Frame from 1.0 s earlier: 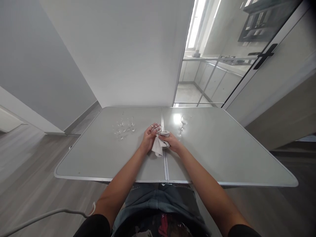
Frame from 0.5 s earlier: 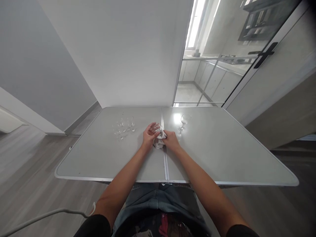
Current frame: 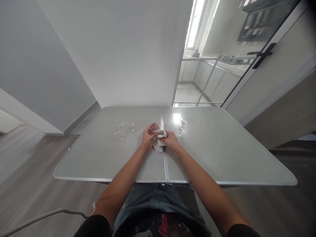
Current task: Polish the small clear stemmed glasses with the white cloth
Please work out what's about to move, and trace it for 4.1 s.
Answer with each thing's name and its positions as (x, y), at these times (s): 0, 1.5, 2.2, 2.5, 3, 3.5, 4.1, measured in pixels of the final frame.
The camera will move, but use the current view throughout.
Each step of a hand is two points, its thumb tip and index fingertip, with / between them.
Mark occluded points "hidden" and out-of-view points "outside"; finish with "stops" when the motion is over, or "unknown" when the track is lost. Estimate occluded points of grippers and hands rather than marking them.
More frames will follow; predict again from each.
white cloth: (159, 142) (160, 146) (163, 132) (162, 130) (161, 130) (158, 134) (158, 133)
small clear stemmed glass: (155, 130) (156, 130) (150, 128) (149, 128) (147, 132) (145, 132) (144, 132)
left hand: (159, 132)/(155, 124) (156, 131)/(157, 125) (151, 128)/(148, 122) (156, 130)/(148, 123) (157, 129)/(155, 128) (155, 128)/(152, 128) (154, 128)/(151, 128)
right hand: (158, 138)/(162, 139) (158, 137)/(157, 137) (168, 126)/(167, 128) (164, 129)/(163, 128) (163, 130)/(161, 128) (158, 135)/(155, 131) (158, 136)/(156, 130)

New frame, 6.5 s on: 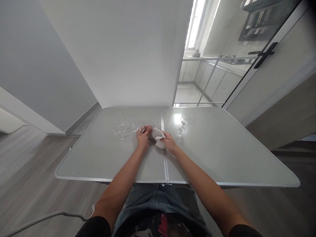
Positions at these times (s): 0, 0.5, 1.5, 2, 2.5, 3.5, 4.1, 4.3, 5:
white cloth: (159, 137) (160, 137) (164, 150) (187, 137) (202, 142) (197, 139) (198, 141) (199, 142) (201, 158)
small clear stemmed glass: (143, 130) (143, 129) (163, 134) (215, 134) (201, 126) (193, 124) stops
small clear stemmed glass: (118, 136) (118, 136) (118, 136) (118, 136) (118, 136) (118, 136) (118, 136) (118, 136) (134, 133)
left hand: (151, 127)/(149, 127) (151, 127)/(149, 128) (158, 136)/(162, 136) (163, 135)/(161, 136) (165, 136)/(164, 140) (166, 137)/(164, 140) (133, 137)/(134, 141) (122, 135)/(115, 137) (141, 135)/(133, 126)
right hand: (158, 139)/(154, 131) (161, 137)/(157, 134) (159, 136)/(158, 131) (202, 124)/(200, 125) (195, 126)/(198, 129) (190, 128)/(190, 128) (194, 133)/(196, 132) (198, 134)/(199, 135) (205, 150)/(204, 149)

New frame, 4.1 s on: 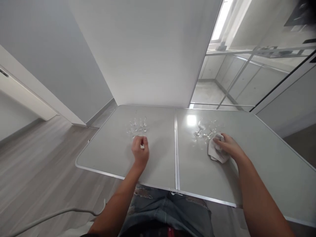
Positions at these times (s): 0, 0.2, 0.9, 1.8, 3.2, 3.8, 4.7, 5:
white cloth: (217, 149) (218, 151) (222, 172) (177, 134) (179, 134) (177, 134) (182, 138) (178, 135)
small clear stemmed glass: (132, 133) (132, 133) (147, 134) (170, 134) (172, 135) stops
left hand: (145, 138)/(146, 142) (135, 134)/(128, 136) (153, 136)/(146, 127) (172, 139)/(173, 129) stops
right hand: (213, 139)/(215, 139) (219, 142)/(219, 143) (228, 164)/(227, 162) (182, 142)/(183, 137) (183, 140)/(185, 135) (181, 141)/(179, 127) (185, 140)/(182, 126) (181, 141)/(179, 124)

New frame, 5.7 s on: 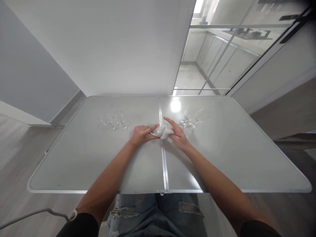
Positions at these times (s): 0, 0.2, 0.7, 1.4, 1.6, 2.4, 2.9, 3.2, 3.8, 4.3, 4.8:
white cloth: (164, 132) (165, 130) (163, 131) (163, 129) (163, 131) (168, 128) (168, 130) (170, 125) (168, 124) (162, 127) (166, 128)
small clear stemmed glass: (157, 132) (157, 131) (156, 133) (156, 131) (156, 132) (158, 130) (158, 131) (157, 124) (154, 121) (154, 133) (161, 134)
left hand: (158, 137)/(157, 125) (158, 136)/(157, 124) (158, 138)/(159, 127) (158, 135)/(158, 124) (158, 137)/(158, 126) (159, 137)/(158, 124) (160, 137)/(158, 124) (156, 131)/(155, 119) (152, 128)/(150, 119) (153, 132)/(158, 135) (162, 135)/(158, 141)
right hand: (171, 135)/(164, 118) (170, 135)/(167, 117) (168, 137)/(160, 121) (168, 136)/(162, 119) (169, 136)/(161, 120) (173, 134)/(168, 122) (172, 134)/(168, 119) (177, 130)/(180, 116) (174, 130)/(174, 120) (169, 130)/(166, 120) (163, 139)/(163, 131)

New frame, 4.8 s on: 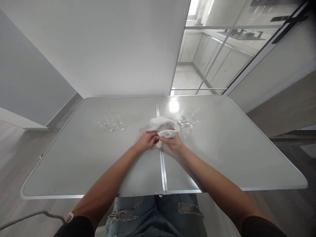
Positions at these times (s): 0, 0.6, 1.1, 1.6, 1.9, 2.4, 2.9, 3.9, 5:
white cloth: (163, 128) (165, 135) (168, 129) (167, 130) (169, 129) (168, 132) (173, 125) hidden (172, 130)
small clear stemmed glass: (159, 135) (158, 141) (161, 133) (162, 134) (162, 135) (163, 136) (166, 136) (161, 130) (165, 134)
left hand: (159, 136)/(156, 142) (159, 142)/(155, 147) (161, 136)/(159, 139) (160, 138)/(156, 144) (157, 138)/(157, 140) (160, 140)/(155, 140) (161, 141)/(156, 142) (156, 128)/(154, 137) (160, 138)/(155, 141)
right hand: (160, 140)/(160, 132) (168, 145)/(159, 137) (163, 134)/(165, 128) (163, 135)/(164, 127) (165, 132)/(166, 129) (170, 122)/(169, 124) (177, 120)/(176, 120) unknown

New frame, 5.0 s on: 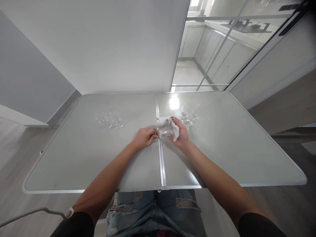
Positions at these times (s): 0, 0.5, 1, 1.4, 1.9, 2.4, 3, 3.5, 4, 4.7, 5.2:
white cloth: (171, 127) (158, 125) (166, 128) (170, 125) (165, 122) (160, 122) (155, 127) (162, 121) (155, 134) (158, 140) (162, 143)
small clear stemmed glass: (164, 131) (154, 129) (160, 133) (165, 130) (158, 123) (154, 122) (147, 126) (147, 129) (146, 130) (148, 131) (150, 132)
left hand: (159, 135)/(154, 138) (154, 125)/(152, 134) (158, 135)/(153, 137) (160, 134)/(153, 139) (158, 128)/(158, 133) (158, 129)/(158, 133) (153, 126)/(150, 121) (151, 126)/(149, 125) (150, 129)/(149, 126) (150, 126)/(151, 127) (149, 126)/(151, 126)
right hand: (172, 117)/(166, 121) (157, 131)/(154, 121) (163, 122)/(162, 128) (172, 116)/(168, 120) (166, 121)/(160, 122) (157, 131)/(154, 130) (160, 135)/(156, 133) (164, 131)/(165, 114) (155, 136)/(156, 134) (153, 141)/(155, 135) (153, 138)/(153, 138)

